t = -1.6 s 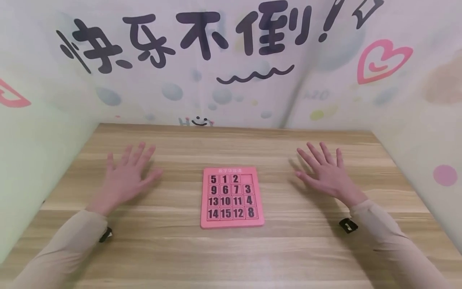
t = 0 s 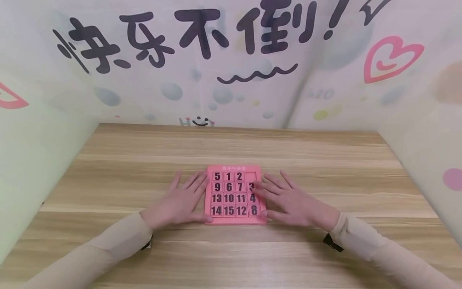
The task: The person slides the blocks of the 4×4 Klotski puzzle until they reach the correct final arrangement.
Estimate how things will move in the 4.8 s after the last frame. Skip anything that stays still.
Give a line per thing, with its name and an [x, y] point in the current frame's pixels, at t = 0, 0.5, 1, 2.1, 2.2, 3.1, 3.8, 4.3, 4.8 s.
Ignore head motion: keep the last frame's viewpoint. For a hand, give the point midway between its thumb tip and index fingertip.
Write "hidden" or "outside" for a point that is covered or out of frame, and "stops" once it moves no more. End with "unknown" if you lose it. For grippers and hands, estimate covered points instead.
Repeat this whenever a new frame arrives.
pink number 3 tile: [251, 187] [252, 183] [252, 177] [251, 173] stops
pink number 4 tile: [253, 197] [253, 197] [253, 197] [253, 197] [253, 197] [253, 194] [253, 190] [253, 188] [252, 184]
right hand: [257, 200] [257, 195] [256, 189] [254, 186] [253, 189] [255, 203] unknown

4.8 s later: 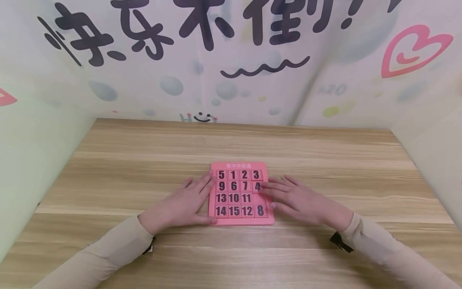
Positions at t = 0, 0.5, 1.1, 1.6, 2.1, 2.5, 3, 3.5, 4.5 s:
pink number 8 tile: [261, 211] [261, 211] [261, 211] [261, 211] [260, 210] [260, 210] [259, 206] [259, 199] [259, 197]
right hand: [264, 197] [264, 197] [262, 201] [259, 215] [264, 224] [267, 227] [266, 221] [264, 214] [265, 209]

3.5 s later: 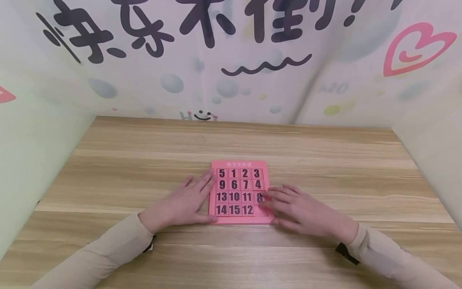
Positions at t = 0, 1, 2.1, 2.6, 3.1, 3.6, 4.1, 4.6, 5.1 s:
pink number 12 tile: [248, 210] [248, 210] [248, 210] [251, 210] [257, 210] [261, 210] [261, 210] [261, 210] hidden
right hand: [265, 213] [266, 208] [252, 221] [256, 223] [263, 222] [266, 222] [267, 217] [260, 216] [250, 216]

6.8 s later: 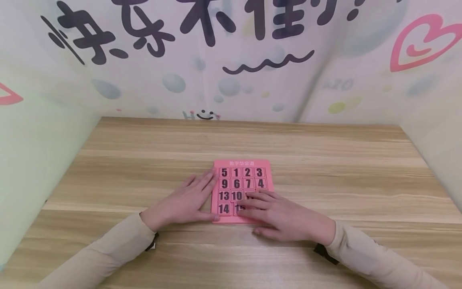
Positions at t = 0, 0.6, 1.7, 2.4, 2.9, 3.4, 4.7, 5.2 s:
pink number 15 tile: [240, 209] [245, 209] [250, 209] stops
pink number 14 tile: [224, 209] [224, 209] [224, 209] [224, 209] [224, 208] [226, 209] [237, 209] [237, 208]
right hand: [245, 222] [250, 222] [253, 216] [237, 217] [234, 223] [237, 224] [248, 223] [242, 218]

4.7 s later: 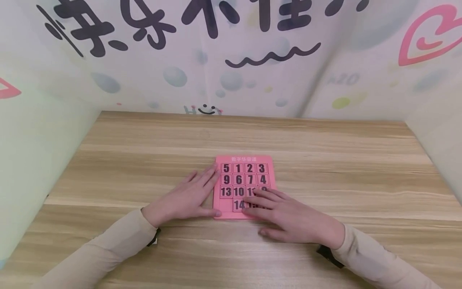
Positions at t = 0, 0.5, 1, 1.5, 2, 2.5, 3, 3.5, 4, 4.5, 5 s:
pink number 13 tile: [226, 192] [226, 192] [226, 192] [226, 192] [226, 194] [226, 198] [225, 203] stops
right hand: [250, 221] [244, 216] [238, 207] [232, 201] [232, 203] [233, 208] [234, 214] unknown

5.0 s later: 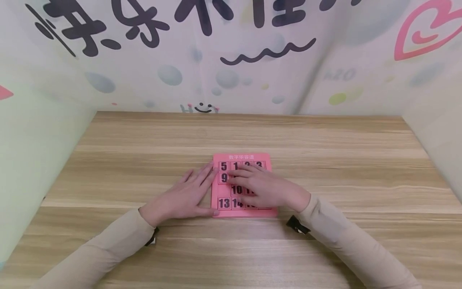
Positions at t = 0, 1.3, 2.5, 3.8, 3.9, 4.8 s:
pink number 9 tile: [224, 178] [224, 186] [224, 190] stops
pink number 5 tile: [224, 166] [224, 166] [224, 166] [224, 167] [224, 168] [224, 178]
right hand: [230, 188] [233, 200] [234, 197] [229, 174] [229, 174] [232, 185]

